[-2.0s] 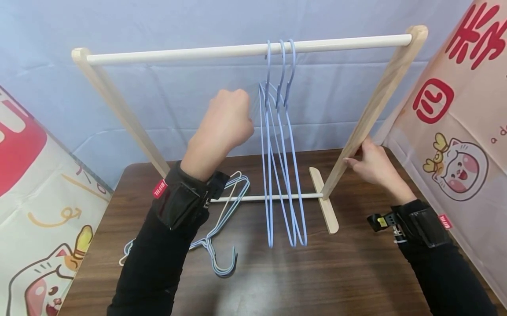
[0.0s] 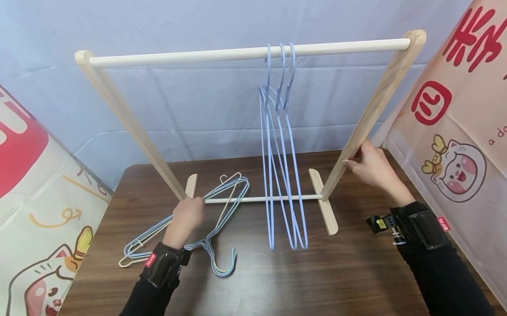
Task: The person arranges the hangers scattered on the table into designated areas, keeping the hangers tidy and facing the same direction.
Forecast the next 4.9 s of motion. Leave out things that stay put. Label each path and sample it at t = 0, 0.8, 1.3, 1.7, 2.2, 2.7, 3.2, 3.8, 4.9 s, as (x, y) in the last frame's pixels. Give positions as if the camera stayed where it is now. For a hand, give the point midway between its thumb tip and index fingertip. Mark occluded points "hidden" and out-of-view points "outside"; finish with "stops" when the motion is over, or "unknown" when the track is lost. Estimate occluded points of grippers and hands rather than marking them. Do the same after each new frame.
light blue wire hanger: (211, 231) (194, 220) (195, 220) (194, 220) (194, 220) (192, 219) stops
left hand: (207, 210) (204, 241) (204, 242) (204, 242) (204, 241) (203, 241) (203, 239) (205, 238) (206, 229)

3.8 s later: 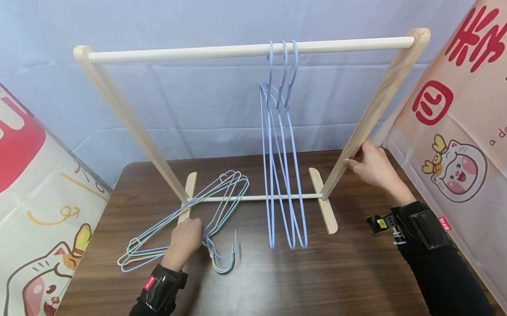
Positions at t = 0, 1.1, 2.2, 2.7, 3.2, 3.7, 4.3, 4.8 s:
light blue wire hanger: (190, 217) (192, 214) (189, 220) (187, 220) (189, 215) (192, 204) (203, 189) (210, 174)
left hand: (204, 236) (206, 228) (195, 213) (192, 212) (191, 204) (194, 194) (206, 177) (213, 155)

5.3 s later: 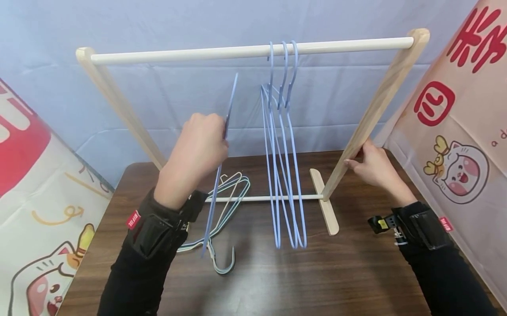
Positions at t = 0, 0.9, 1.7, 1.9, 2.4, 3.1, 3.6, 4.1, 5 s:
light blue wire hanger: (220, 165) (240, 152) (259, 151) (262, 151) stops
left hand: (224, 142) (244, 120) (259, 120) (264, 121) (268, 120) (249, 129) (233, 154) (228, 178) (207, 226)

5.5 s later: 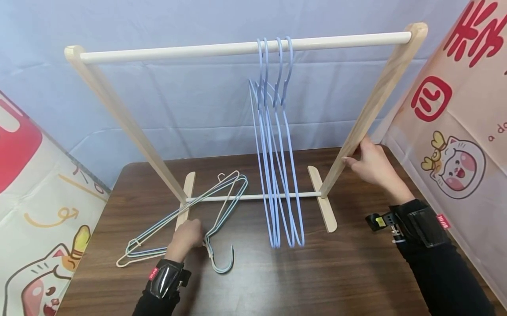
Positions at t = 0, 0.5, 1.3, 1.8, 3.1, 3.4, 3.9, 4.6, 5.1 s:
left hand: (203, 238) (204, 237) (205, 236) (204, 237) (207, 229) (205, 227) (201, 219) (190, 212) (187, 209)

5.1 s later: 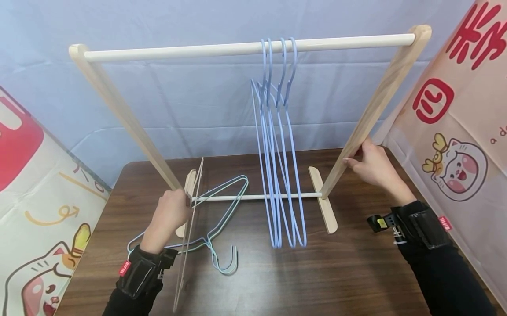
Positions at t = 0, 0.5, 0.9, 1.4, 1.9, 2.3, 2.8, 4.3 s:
cream wire hanger: (189, 222) (189, 216) (193, 202) (206, 187) (216, 175) (224, 164) (228, 155) (248, 150)
left hand: (188, 208) (187, 199) (190, 186) (209, 168) (213, 148) (223, 133) (228, 118) (255, 104)

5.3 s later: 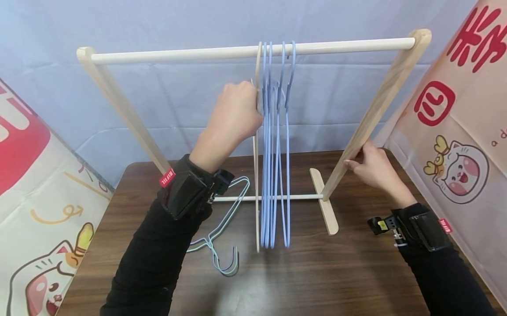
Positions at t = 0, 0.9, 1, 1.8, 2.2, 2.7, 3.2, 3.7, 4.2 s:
left hand: (263, 110) (241, 120) (237, 123) (216, 154) (214, 169) (213, 190) (210, 215) (210, 233) (205, 241)

